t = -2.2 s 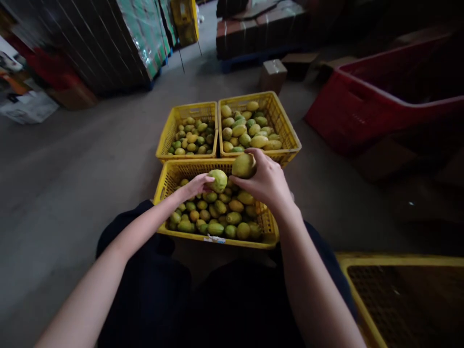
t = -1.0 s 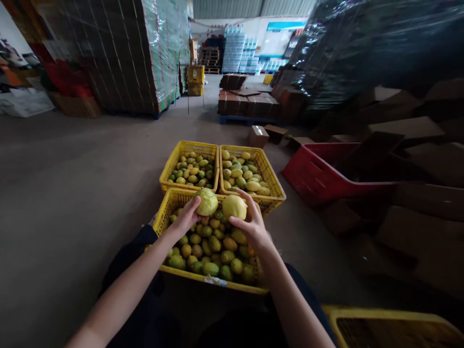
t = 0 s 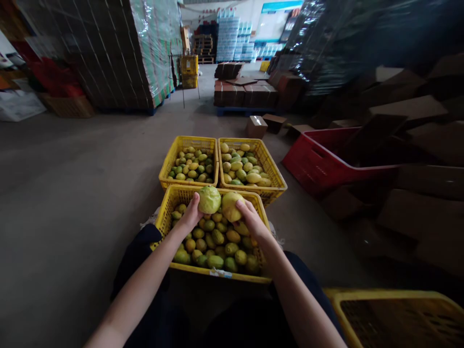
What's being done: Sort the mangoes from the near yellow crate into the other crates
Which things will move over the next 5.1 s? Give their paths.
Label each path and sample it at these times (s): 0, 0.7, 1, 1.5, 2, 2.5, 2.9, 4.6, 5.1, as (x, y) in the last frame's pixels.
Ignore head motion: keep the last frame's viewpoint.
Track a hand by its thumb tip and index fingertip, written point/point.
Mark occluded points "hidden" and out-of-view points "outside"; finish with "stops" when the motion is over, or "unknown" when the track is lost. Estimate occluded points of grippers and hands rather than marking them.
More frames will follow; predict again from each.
large wrinkled green mango: (210, 200) (211, 197) (211, 198) (209, 198) (209, 201) (210, 199) (212, 198) (203, 207) (205, 206)
yellow mango: (232, 206) (237, 197) (237, 198) (235, 199) (234, 199) (235, 197) (237, 196) (222, 209) (223, 205)
left hand: (199, 188)/(211, 191) (218, 215)/(211, 185) (217, 216)/(211, 186) (215, 215)/(209, 186) (214, 220)/(208, 189) (217, 216)/(210, 187) (219, 215)/(212, 186) (193, 195)/(212, 209) (198, 191)/(207, 201)
right hand: (234, 198)/(228, 205) (225, 205)/(239, 185) (226, 206)/(240, 185) (226, 207)/(238, 185) (224, 209)/(235, 186) (226, 205)/(238, 185) (228, 204)/(240, 185) (223, 197)/(223, 221) (224, 196)/(217, 207)

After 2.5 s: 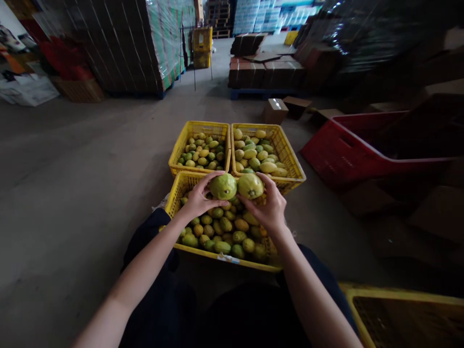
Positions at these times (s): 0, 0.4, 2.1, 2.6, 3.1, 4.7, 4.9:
large wrinkled green mango: (223, 187) (225, 186) (214, 195) (216, 194) (214, 182) (216, 209) (210, 214)
yellow mango: (250, 186) (252, 185) (234, 198) (236, 194) (239, 187) (217, 192) (215, 192)
left hand: (230, 205)/(223, 175) (232, 204)/(225, 174) (204, 182)/(223, 197) (210, 179)/(219, 189) (218, 187)/(207, 172) (210, 192)/(214, 193) unknown
right hand: (240, 194)/(254, 173) (242, 193)/(257, 173) (236, 186)/(235, 210) (237, 184)/(229, 196) (232, 195)/(243, 181) (206, 220)/(210, 198) (201, 229)/(205, 199)

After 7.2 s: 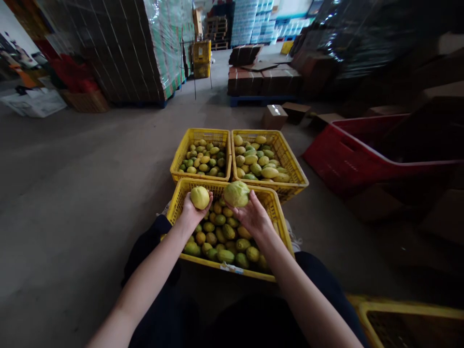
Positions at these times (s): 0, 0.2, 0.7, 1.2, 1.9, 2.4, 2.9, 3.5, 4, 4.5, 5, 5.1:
large wrinkled green mango: (236, 194) (237, 198) (240, 201) (232, 203) (231, 202) (233, 202) (244, 207) (233, 199) (240, 207) (265, 203) (260, 204) (257, 204)
yellow mango: (199, 197) (200, 197) (201, 198) (199, 200) (210, 202) (208, 201) (204, 201) (206, 197) (200, 198) (221, 268) hidden hidden
left hand: (193, 190)/(201, 186) (194, 189)/(202, 185) (195, 193)/(205, 188) (192, 193)/(203, 189) (202, 193)/(210, 191) (202, 194)/(209, 191) (198, 189)/(211, 193) (199, 189)/(210, 188) (197, 181)/(209, 179) (238, 274)/(233, 268) (198, 187)/(204, 185) (203, 189)/(208, 189)
right hand: (245, 189)/(239, 184) (247, 189)/(237, 188) (250, 186)/(235, 191) (240, 195)/(233, 194) (236, 198)/(236, 189) (238, 198)/(235, 191) (247, 195)/(236, 195) (240, 193)/(233, 192) (246, 193)/(238, 192) (273, 194)/(269, 188) (268, 194)/(262, 188) (262, 193)/(257, 190)

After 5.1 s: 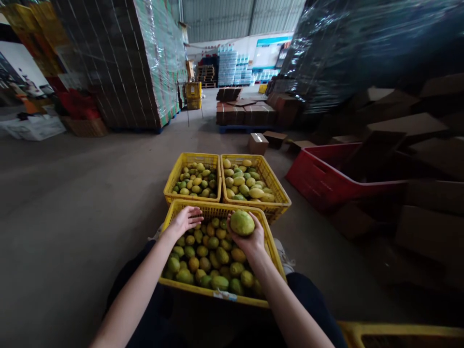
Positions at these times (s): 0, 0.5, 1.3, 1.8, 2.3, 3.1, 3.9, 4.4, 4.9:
large wrinkled green mango: (242, 223) (195, 268) (183, 275) hidden hidden hidden hidden hidden hidden
smooth olive-green mango: hidden hidden hidden hidden hidden (254, 232) (256, 233) (257, 233) (238, 228)
pointed bright green mango: hidden hidden hidden hidden hidden hidden hidden (212, 227) (220, 220)
left hand: (194, 210)/(198, 210) (197, 213)/(197, 212) (201, 244)/(199, 241) unknown
right hand: (246, 213)/(242, 210) (192, 253)/(195, 254) (237, 216)/(231, 211) (247, 217)/(242, 208) (259, 218)/(254, 209) (258, 219)/(251, 218) (259, 218)/(252, 217) (260, 217)/(254, 216) (242, 215)/(238, 216)

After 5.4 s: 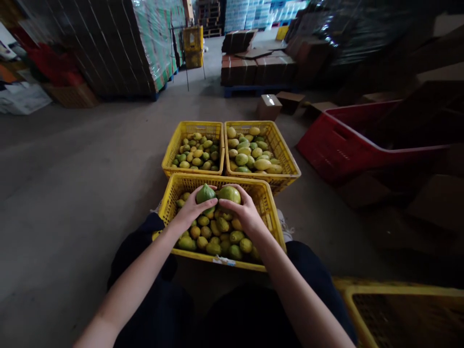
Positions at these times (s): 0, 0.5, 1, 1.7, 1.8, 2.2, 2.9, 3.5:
smooth olive-green mango: (229, 197) (229, 203) (229, 193) (224, 193) (222, 195) (220, 203) (223, 201) (224, 199)
left hand: (217, 199)/(215, 190) (218, 199)/(216, 193) (211, 190)/(210, 189) (196, 184)/(208, 184) (196, 184)/(207, 184) (197, 183)/(207, 185) (203, 184)/(202, 184) (204, 184)/(201, 185)
right hand: (221, 199)/(224, 189) (230, 188)/(226, 193) (236, 188)/(229, 185) (226, 185)/(222, 187) (222, 190)/(221, 189) (212, 200)/(214, 195) (221, 189)/(221, 196) (223, 189)/(223, 190)

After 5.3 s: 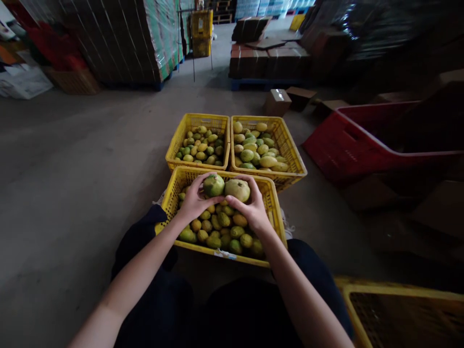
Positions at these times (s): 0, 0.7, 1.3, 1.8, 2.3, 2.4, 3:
smooth olive-green mango: (237, 190) (239, 193) (238, 196) (241, 199) (242, 195) (243, 196) (236, 194)
left hand: (225, 199)/(216, 175) (226, 203)/(218, 177) (219, 191)/(211, 175) (219, 191)/(211, 176) (217, 187)/(209, 177) stops
right hand: (227, 196)/(235, 181) (228, 198)/(234, 185) (242, 188)/(234, 184) (242, 194)/(235, 187) (247, 185)/(234, 184) (247, 186)/(234, 186) (244, 178)/(231, 184)

